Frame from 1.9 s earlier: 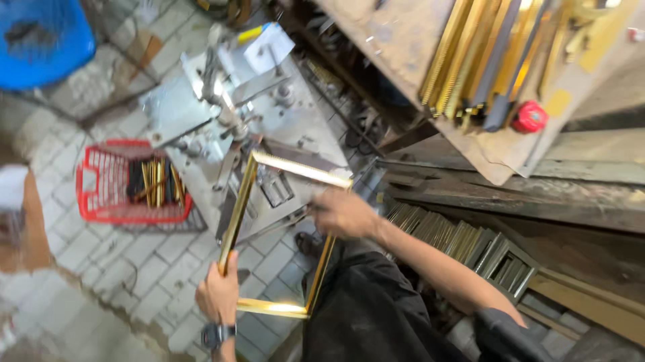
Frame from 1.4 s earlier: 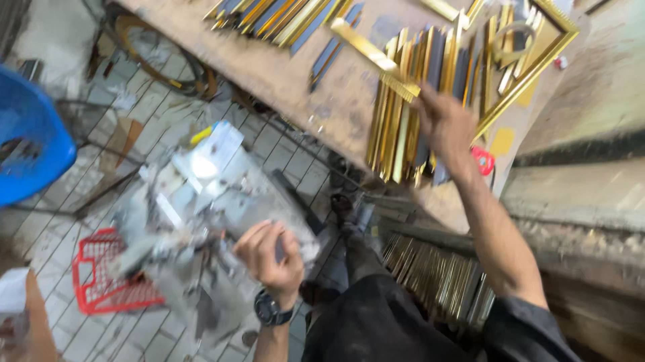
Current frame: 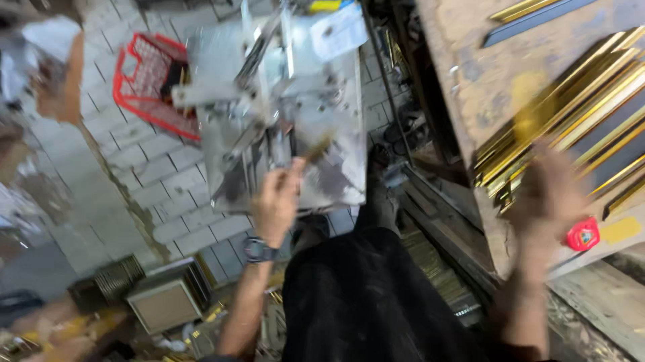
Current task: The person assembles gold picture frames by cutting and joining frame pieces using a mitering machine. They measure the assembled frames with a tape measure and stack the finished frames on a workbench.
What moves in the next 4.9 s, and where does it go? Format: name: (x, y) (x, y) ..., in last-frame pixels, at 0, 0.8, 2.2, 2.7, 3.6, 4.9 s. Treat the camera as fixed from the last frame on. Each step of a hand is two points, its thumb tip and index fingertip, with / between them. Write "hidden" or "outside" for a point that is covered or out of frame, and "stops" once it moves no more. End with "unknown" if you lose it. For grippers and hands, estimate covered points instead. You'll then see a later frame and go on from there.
short gold frame strip: (310, 157) (253, 132) (258, 123) (251, 144) hidden hidden
long gold frame strip: (529, 126) (339, 158) (340, 150) (326, 166) hidden hidden
short gold frame strip: hidden hidden hidden hidden outside (261, 131)
long gold frame strip: hidden hidden hidden hidden outside (347, 166)
left hand: (292, 180)/(297, 159) (256, 145)/(248, 130) (260, 138)/(255, 122) (249, 161)/(245, 151) (542, 20)/outside (262, 147)/(259, 131)
right hand: (541, 172)/(537, 157) (324, 142)/(317, 129) (321, 137)/(313, 120) (324, 184)/(323, 159) (635, 113)/outside (337, 161)/(334, 150)

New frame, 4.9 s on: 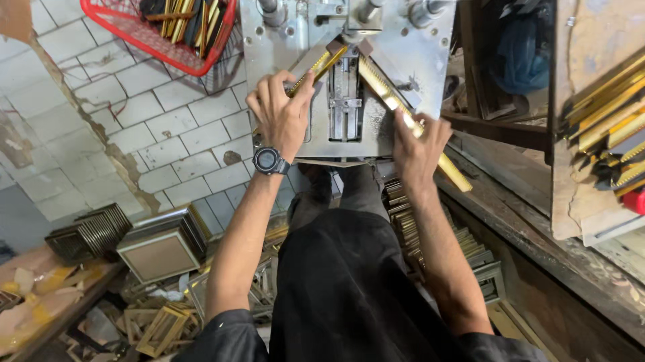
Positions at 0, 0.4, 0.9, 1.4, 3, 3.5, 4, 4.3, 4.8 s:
short gold frame strip: hidden hidden hidden hidden outside outside (549, 15) (408, 114) (405, 68)
long gold frame strip: hidden hidden hidden hidden hidden outside (535, 124) (380, 214) (375, 188)
short gold frame strip: (314, 72) (319, 68) (329, 65) (325, 61) (297, 184) (279, 239) (263, 289) (279, 252) (289, 202)
long gold frame strip: (411, 123) (409, 106) (412, 106) (415, 102) (368, 168) (323, 181) (272, 181) (302, 131) (314, 89)
left hand: (312, 93)/(313, 73) (319, 86)/(319, 66) (327, 82)/(323, 63) (324, 85)/(326, 66) (354, 163)/(339, 142) (302, 201)/(288, 178) (267, 204)/(247, 190) (277, 158)/(292, 133) (308, 106)/(314, 85)
right hand: (397, 117)/(398, 103) (388, 91)/(387, 74) (389, 86)/(391, 70) (395, 89)/(389, 71) outside outside (561, 110)/(572, 79) (433, 159)/(429, 137) (416, 96)/(421, 80)

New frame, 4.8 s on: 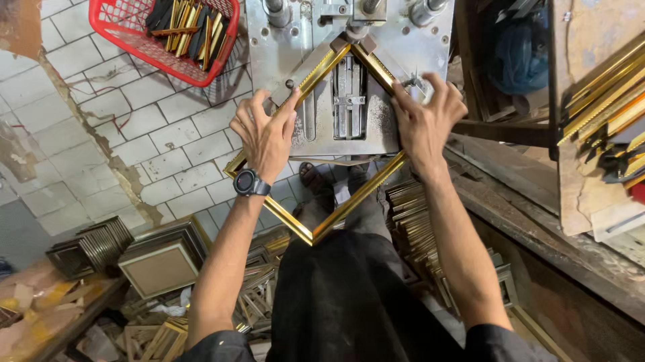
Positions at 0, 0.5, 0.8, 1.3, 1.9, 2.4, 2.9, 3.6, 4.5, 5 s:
gold picture frame: hidden (326, 139) (329, 137) (326, 138) (324, 136) (318, 158) (278, 191) (314, 171) (328, 135) (330, 138)
left hand: (292, 115)/(297, 93) (312, 89)/(309, 70) (312, 89)/(308, 71) (318, 79)/(312, 60) (315, 83)/(312, 68) (279, 174)/(248, 169) (212, 244)/(223, 238) (340, 71)/(321, 77) (310, 91)/(309, 74) (320, 83)/(317, 65)
right hand: (396, 102)/(399, 86) (385, 96)/(376, 75) (384, 95)/(375, 78) (378, 85)/(377, 66) (380, 90)/(375, 70) (379, 105)/(375, 83) (301, 148)/(306, 122) (367, 167)/(373, 151) (387, 101)/(377, 81) (382, 87)/(381, 71)

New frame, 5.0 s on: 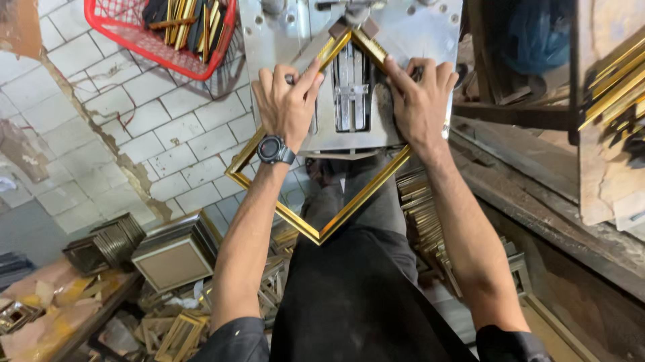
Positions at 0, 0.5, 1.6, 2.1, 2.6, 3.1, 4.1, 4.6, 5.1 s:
gold picture frame: (335, 137) (335, 149) (450, 137) outside outside stops
short gold frame strip: hidden hidden outside outside outside (336, 107) (322, 67) (323, 69) (322, 63)
long gold frame strip: hidden hidden hidden hidden outside (469, 171) (419, 109) (424, 108) (426, 106)
left hand: (322, 78)/(318, 59) (321, 80)/(319, 63) (543, 182)/(483, 161) outside outside (319, 138)/(324, 111) (322, 91)/(318, 72) (323, 92)/(321, 75) (324, 81)/(320, 62)
right hand: (390, 78)/(389, 60) (394, 83)/(387, 61) (526, 180)/(530, 169) outside outside (452, 163)/(455, 146) (391, 88)/(390, 68) (396, 90)/(396, 70) (400, 83)/(392, 59)

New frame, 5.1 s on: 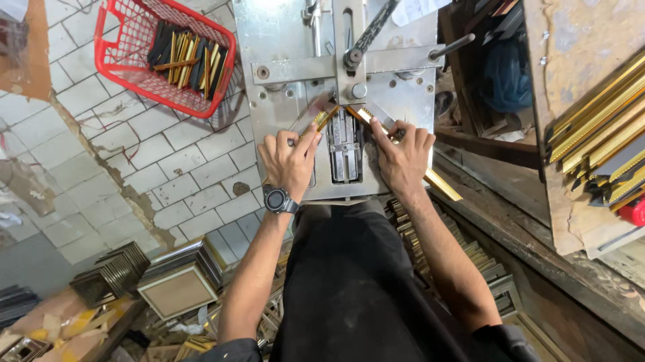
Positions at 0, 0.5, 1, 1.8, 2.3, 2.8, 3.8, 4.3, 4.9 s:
short gold frame strip: (317, 123) (312, 139) (331, 158) (331, 158) (331, 158) (318, 160) (332, 145) stops
long gold frame strip: (405, 153) (393, 159) (434, 165) (434, 165) (434, 165) (412, 175) (387, 170) stops
short gold frame strip: hidden hidden hidden outside (585, 95) (306, 168) (332, 119) (326, 121) (333, 119)
left hand: (318, 135)/(316, 121) (307, 159)/(303, 144) (608, 116)/(631, 95) (637, 11)/outside (560, 130)/(547, 114) (289, 192)/(287, 179) (330, 136)/(329, 122) (325, 138)/(324, 124) (329, 138)/(331, 123)
right hand: (383, 135)/(374, 117) (369, 157)/(367, 137) outside outside outside (396, 174)/(390, 155) (392, 130)/(390, 115) stops

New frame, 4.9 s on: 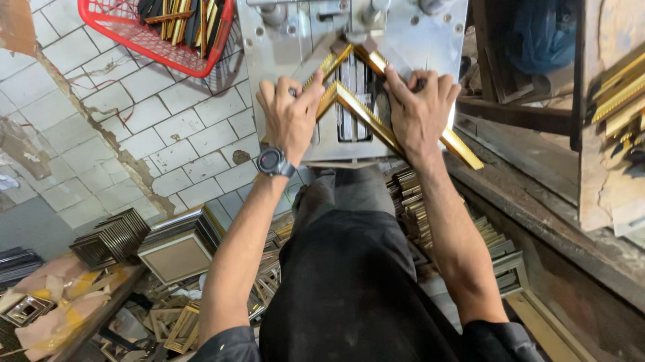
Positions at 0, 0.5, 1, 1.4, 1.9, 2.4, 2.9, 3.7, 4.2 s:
short gold frame strip: (322, 103) (322, 103) (296, 134) (265, 217) (271, 256) hidden hidden hidden hidden
long gold frame strip: (385, 133) (385, 133) (372, 140) (366, 253) (299, 131) hidden hidden hidden hidden
short gold frame strip: (324, 70) (320, 75) (312, 83) (317, 134) (394, 98) hidden hidden hidden hidden
long gold frame strip: (421, 109) (420, 110) (413, 119) (422, 185) (382, 223) hidden hidden hidden hidden
gold picture frame: hidden hidden hidden hidden hidden (340, 155) (341, 150) (335, 160) (344, 177)
left hand: (321, 95)/(322, 76) (322, 92)/(322, 73) (370, 151)/(379, 131) (312, 222)/(316, 217) (269, 172)/(276, 149) (324, 108)/(318, 84) (328, 93)/(321, 72) (329, 101)/(326, 86) (318, 164)/(294, 151)
right hand: (388, 86)/(390, 70) (387, 85)/(385, 66) (389, 101)/(402, 78) (348, 124)/(325, 108) (405, 126)/(407, 106) (399, 99)/(397, 76) (397, 96)/(395, 76) (403, 107)/(396, 84) (405, 107)/(401, 87)

